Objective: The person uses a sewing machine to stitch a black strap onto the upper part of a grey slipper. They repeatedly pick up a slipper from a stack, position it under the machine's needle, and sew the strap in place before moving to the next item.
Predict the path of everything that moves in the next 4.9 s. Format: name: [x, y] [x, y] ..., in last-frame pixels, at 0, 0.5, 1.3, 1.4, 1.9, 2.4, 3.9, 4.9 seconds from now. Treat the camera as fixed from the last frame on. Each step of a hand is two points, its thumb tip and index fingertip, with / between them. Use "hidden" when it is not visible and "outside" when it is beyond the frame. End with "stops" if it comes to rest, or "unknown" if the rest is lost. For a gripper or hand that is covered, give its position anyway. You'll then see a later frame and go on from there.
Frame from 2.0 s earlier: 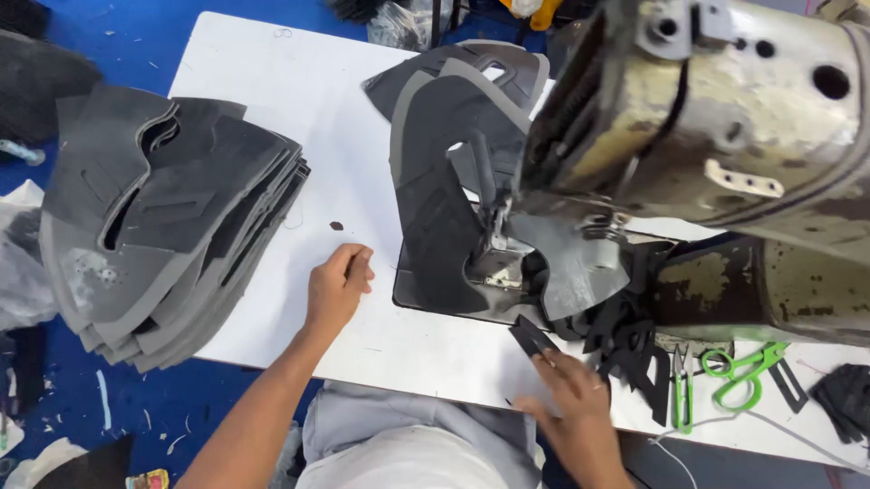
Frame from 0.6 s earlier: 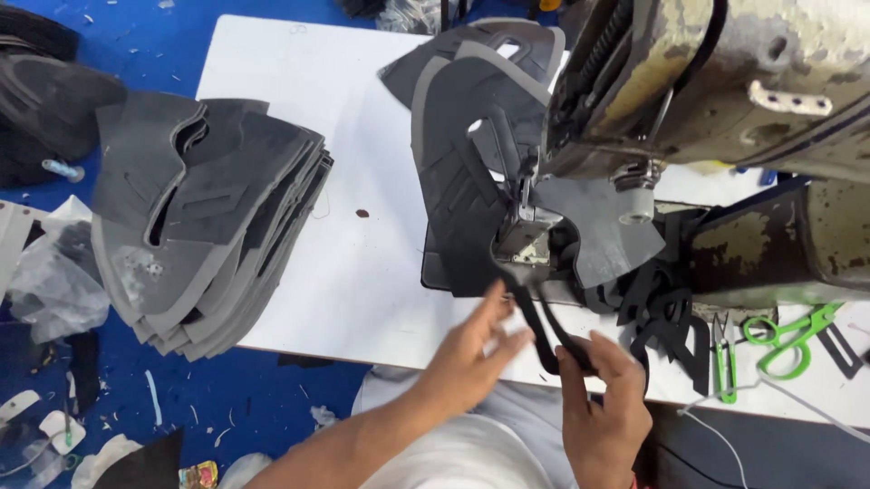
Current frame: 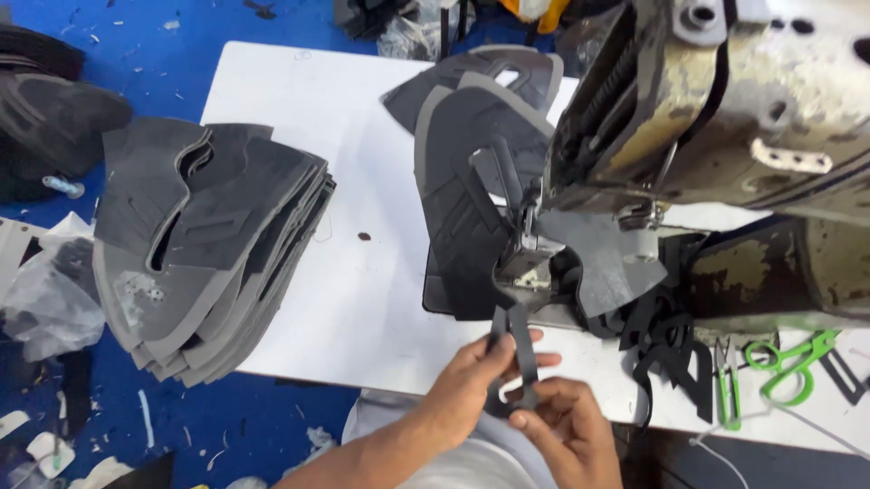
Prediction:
black U-shaped strap: [514, 357] [494, 381] [469, 389] [446, 394] hidden hidden [514, 309] [517, 300]
grey slipper upper: [183, 220] [183, 220] [170, 224] [256, 234] [540, 352] [504, 288] [492, 289] [493, 283]
left hand: [504, 333]/[536, 334] [370, 307]/[373, 273] [147, 287]/[124, 245] [205, 390]/[191, 327] [449, 368]/[458, 331] [475, 259]/[482, 252] [488, 338]/[490, 319] [487, 325]/[493, 311]
right hand: [524, 415]/[535, 390] [489, 431]/[476, 413] [452, 447]/[452, 411] [430, 441]/[411, 408] [587, 414]/[621, 390] [616, 292]/[615, 305] [591, 324]/[606, 306] [536, 343]/[577, 310]

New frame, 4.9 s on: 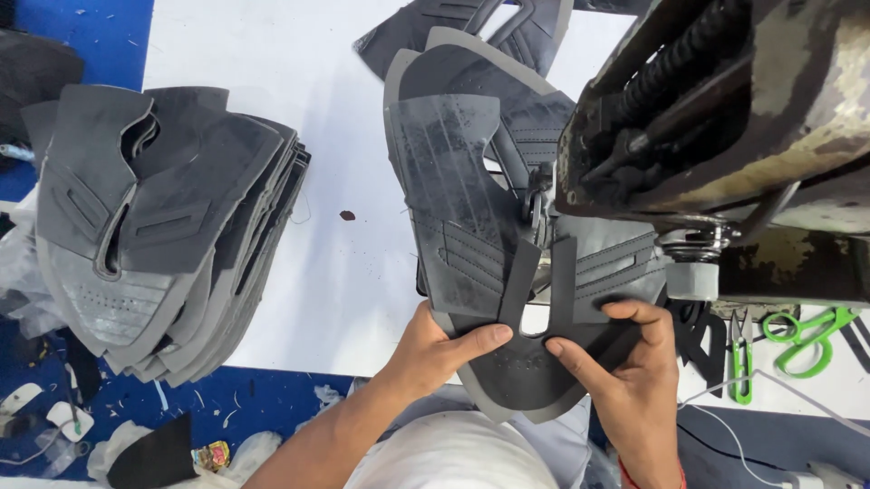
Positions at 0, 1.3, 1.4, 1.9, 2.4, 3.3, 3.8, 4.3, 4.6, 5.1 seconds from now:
black U-shaped strap: [537, 299] [532, 255] [532, 243] [538, 235] [542, 260] [529, 252] [529, 229] [533, 196] [535, 189] [545, 191]
grey slipper upper with strap: [510, 106] [510, 106] [510, 106] [510, 106] [484, 17] [490, 35] stops
grey slipper upper: [506, 272] [499, 261] [498, 255] [503, 245] [517, 249] [502, 234] [501, 225] [507, 192] [512, 193] [521, 191]
left hand: [503, 333]/[509, 311] [516, 325]/[518, 298] [519, 316]/[521, 292] [524, 301]/[526, 275] [531, 293]/[535, 274] [522, 289]/[525, 271] [521, 273]/[524, 256] [535, 233]/[538, 221] [528, 235]/[490, 189] [524, 231]/[483, 184]
right hand: [558, 347]/[608, 309] [531, 285]/[530, 249] [531, 278]/[530, 242] [537, 259]/[535, 228] [562, 90]/[570, 90] [572, 251]/[562, 230] [578, 260]/[528, 216] [554, 249]/[567, 219] [553, 258]/[567, 229] [560, 250]/[565, 232]

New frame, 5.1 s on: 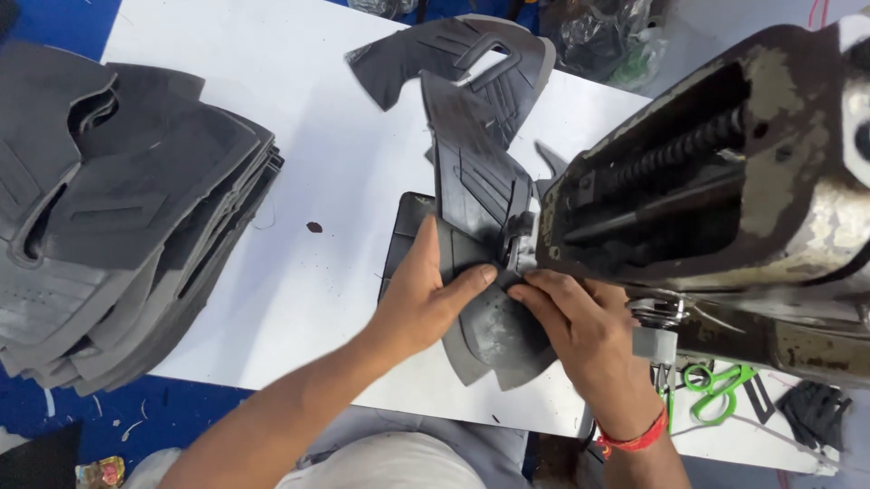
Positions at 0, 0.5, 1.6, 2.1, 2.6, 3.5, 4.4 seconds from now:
black U-shaped strap: [514, 238] [532, 246] [510, 269] [519, 273] [511, 300] [499, 288] [509, 271]
grey slipper upper: [492, 234] [520, 259] [500, 265] [513, 291] [487, 295] [481, 298] [484, 278]
left hand: [490, 271]/[456, 219] [529, 240]/[558, 197] [495, 308]/[494, 297] [498, 282]/[494, 263] [519, 235]/[513, 199] [497, 306]/[490, 218] [504, 242]/[500, 166]
right hand: [521, 295]/[528, 280] [521, 284]/[543, 277] [522, 308]/[520, 280] [529, 305]/[534, 274] [521, 313]/[531, 279] [511, 323]/[523, 286] [516, 309]/[526, 280]

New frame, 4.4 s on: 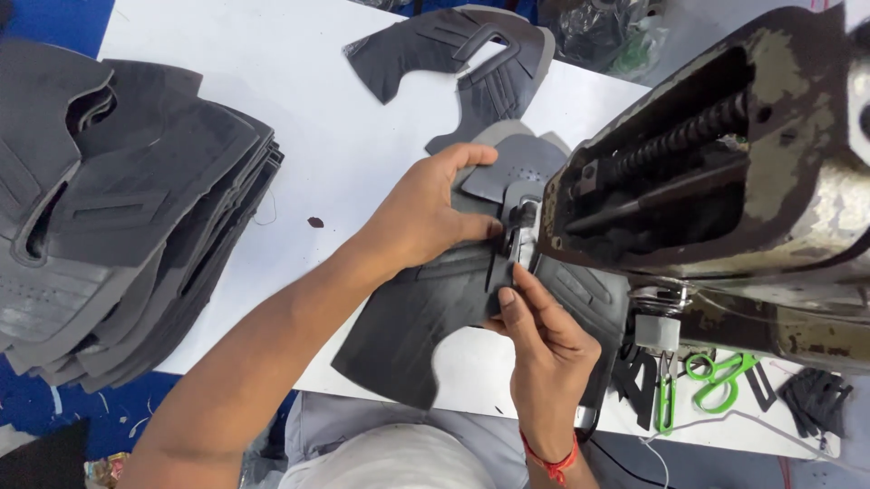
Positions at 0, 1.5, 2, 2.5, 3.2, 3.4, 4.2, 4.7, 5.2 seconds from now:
black U-shaped strap: [503, 261] [465, 312] [496, 324] [492, 310] [503, 235] [506, 215] [490, 237] [469, 225] [495, 226]
grey slipper upper: [478, 269] [464, 326] [500, 330] [489, 319] [482, 269] [486, 263] [472, 257] [462, 234] [469, 256]
left hand: [497, 232]/[492, 157] [499, 274]/[489, 238] [513, 296]/[491, 255] [510, 295]/[497, 222] [470, 278]/[475, 271] [477, 267]/[480, 260] [500, 279]/[484, 268] [510, 272]/[485, 259] [495, 273]/[471, 270]
right hand: [510, 299]/[520, 270] [610, 344]/[660, 321] [499, 382]/[559, 298] [480, 366]/[543, 292] [485, 305]/[546, 245] [490, 294]/[545, 236] [544, 261]/[548, 254] [566, 247]/[564, 228] [502, 327]/[542, 277]

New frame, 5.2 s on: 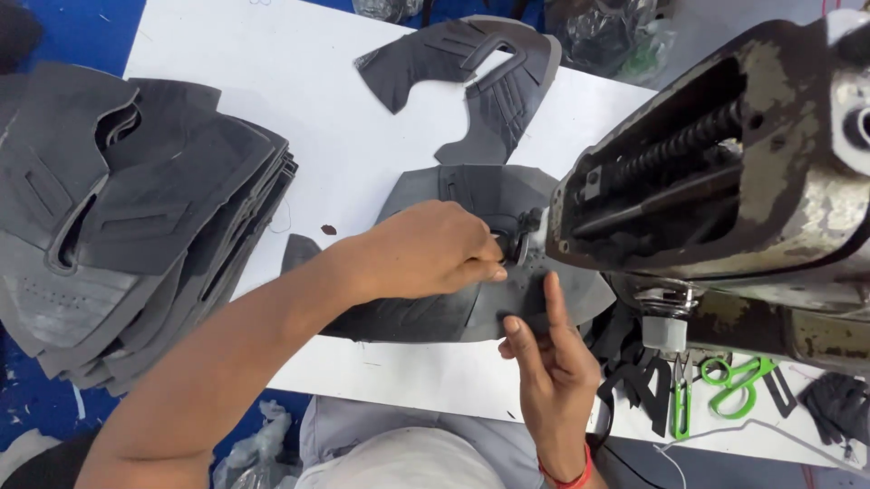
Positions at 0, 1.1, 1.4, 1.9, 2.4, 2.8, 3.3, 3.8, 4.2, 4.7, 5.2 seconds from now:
black U-shaped strap: [500, 228] [497, 267] [496, 247] [508, 203] [515, 186] [497, 157] [489, 198] stops
grey slipper upper: [476, 258] [491, 264] [493, 258] [496, 223] [496, 202] [474, 166] [457, 214] stops
black U-shaped strap: hidden hidden hidden hidden hidden hidden hidden [638, 355] [547, 359] [492, 373] [470, 407]
left hand: [501, 274]/[478, 272] [488, 322]/[493, 279] [493, 310]/[499, 263] [502, 266]/[507, 210] [501, 249]/[511, 201] [494, 211]/[490, 179] [450, 300]/[459, 290] [562, 361]/[592, 333] [536, 360]/[541, 350] [481, 375]/[502, 365] [82, 235]/outside
right hand: [510, 328]/[548, 279] [526, 360]/[546, 305] [544, 335]/[561, 287] [557, 284]/[565, 272] [564, 270]/[567, 252] [636, 261]/[647, 243] [583, 345]/[598, 340] [669, 316]/[672, 316] [565, 415]/[557, 397] [500, 436]/[516, 412] [445, 454]/[436, 426]

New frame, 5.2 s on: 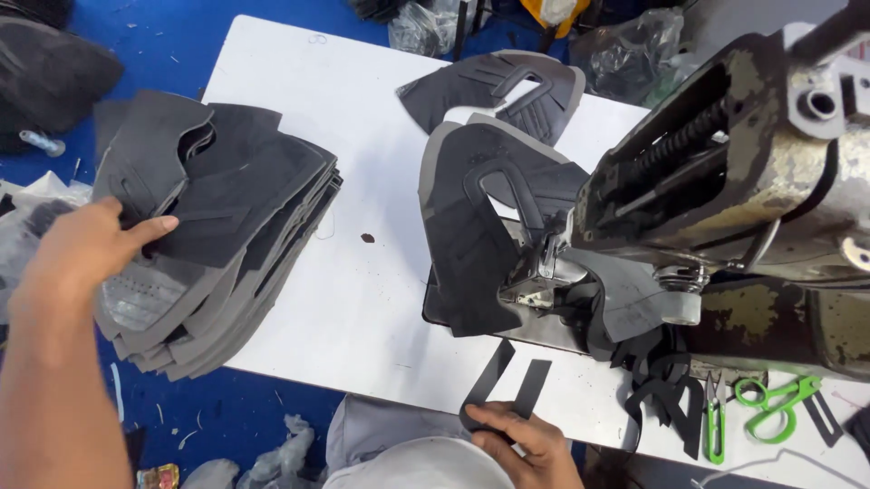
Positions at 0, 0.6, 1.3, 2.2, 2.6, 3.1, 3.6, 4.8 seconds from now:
black U-shaped strap: [503, 394] [484, 396] hidden hidden [663, 400] [550, 321] [541, 311] [532, 294]
grey slipper upper: [183, 211] [163, 205] [395, 390] [523, 270] [519, 278] [520, 288] [517, 285] [510, 280]
left hand: [170, 225]/[103, 216] [137, 183]/[100, 137] [346, 394]/[342, 371] [484, 230]/[491, 231] [501, 357]/[520, 334] [501, 343]/[509, 322] [511, 346]/[512, 319] [512, 337]/[514, 322]
right hand: [479, 438]/[471, 411] [460, 442]/[457, 416] outside/[457, 466] [645, 280]/[638, 288] [606, 389]/[606, 376] [532, 365]/[525, 319] [613, 344]/[627, 328] [534, 314]/[551, 305]

